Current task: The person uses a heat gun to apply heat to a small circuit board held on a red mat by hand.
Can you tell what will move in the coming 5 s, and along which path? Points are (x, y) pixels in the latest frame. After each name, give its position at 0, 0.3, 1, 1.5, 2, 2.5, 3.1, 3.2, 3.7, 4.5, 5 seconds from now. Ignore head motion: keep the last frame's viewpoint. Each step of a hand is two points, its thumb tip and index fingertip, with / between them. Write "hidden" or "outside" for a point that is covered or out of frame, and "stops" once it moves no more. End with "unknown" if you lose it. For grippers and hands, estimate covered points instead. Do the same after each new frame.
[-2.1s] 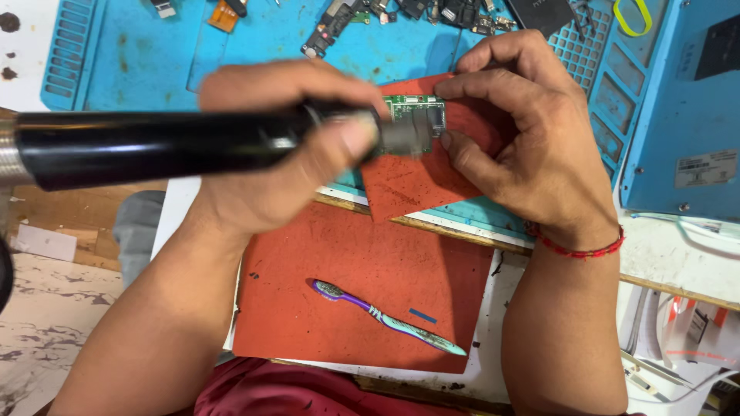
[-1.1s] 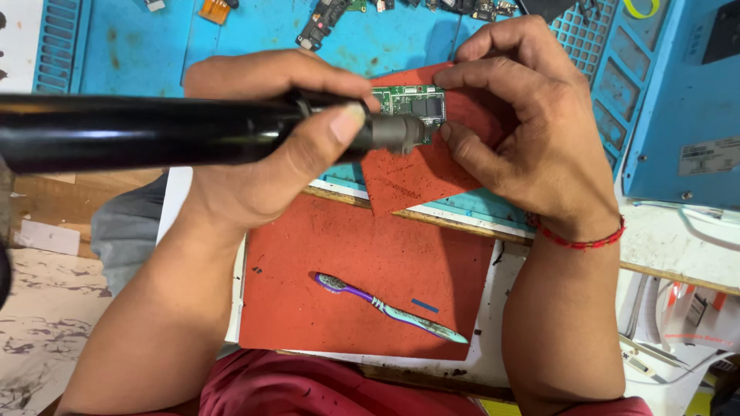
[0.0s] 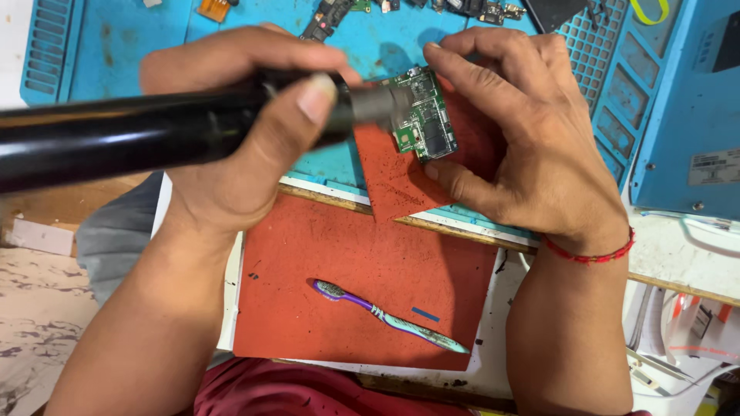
black hot air gun: (185, 127) (188, 145) (162, 129) (180, 134) (185, 138) (180, 137) (189, 148) (191, 142) (187, 135) (192, 147) (195, 139)
small green circuit board: (421, 113) (416, 119) (422, 100) (407, 97) (406, 83) (416, 91) (417, 119) (416, 127) (413, 126) (412, 121) (408, 117)
left hand: (325, 92)/(338, 81) (339, 117)/(351, 96) (299, 85)/(320, 74) (332, 107)/(348, 93) (329, 111)/(345, 97) (320, 118)/(341, 102) (343, 118)/(351, 91) (341, 108)/(347, 89) (333, 104)/(347, 84) (325, 128)/(343, 105) (327, 110)/(336, 90)
right hand: (436, 181)/(434, 61) (434, 178)/(425, 78) (439, 158)/(454, 51) (437, 157)/(446, 75) (444, 133)/(444, 74) (455, 137)/(459, 83) (458, 149)/(444, 93) (455, 149)/(441, 94) (453, 144)/(441, 85) (453, 145)/(443, 89) (452, 146)/(439, 95)

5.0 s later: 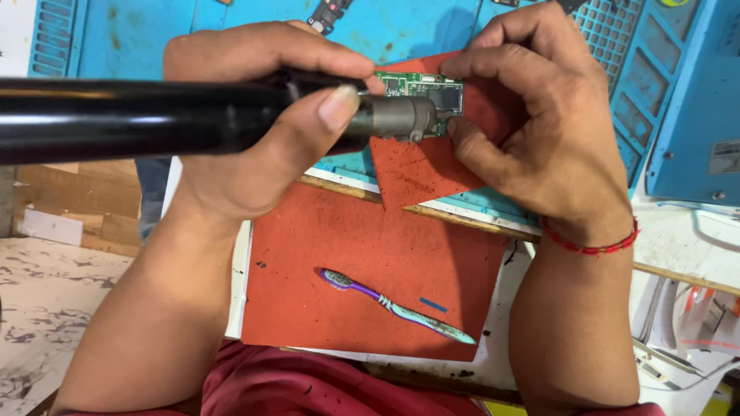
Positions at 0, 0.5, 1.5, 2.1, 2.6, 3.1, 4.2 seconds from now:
black hot air gun: (202, 118) (204, 133) (192, 122) (209, 127) (206, 116) stops
left hand: (337, 90)/(346, 70) (349, 98)/(357, 76) (344, 79)/(351, 68) (346, 98)/(360, 72) (349, 82)/(356, 64) (357, 82)/(358, 59) (357, 83)/(358, 60)
right hand: (463, 132)/(452, 78) (463, 140)/(452, 79) (465, 124)/(459, 65) (471, 130)/(464, 71) (470, 126)/(465, 64) (469, 124)/(450, 66) (465, 122)/(448, 69)

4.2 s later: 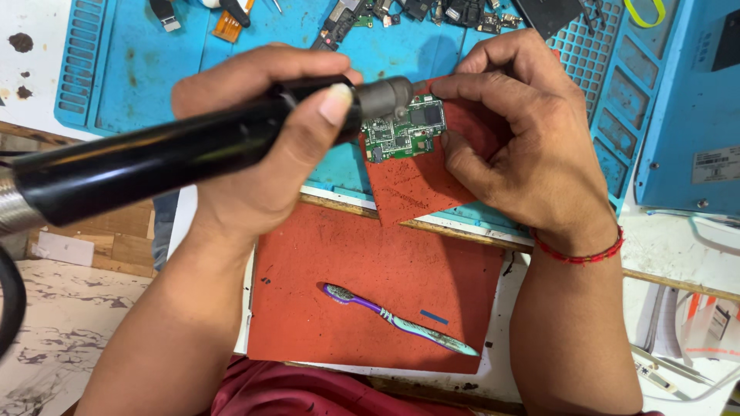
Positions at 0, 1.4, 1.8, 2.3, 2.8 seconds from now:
left hand: (348, 108)/(350, 86) (333, 128)/(349, 107) (323, 113)/(343, 92) (342, 131)/(352, 108) (329, 125)/(343, 101)
right hand: (454, 138)/(435, 89) (471, 150)/(458, 89) (471, 148)/(458, 89) (469, 145)/(455, 88) (462, 146)/(449, 86)

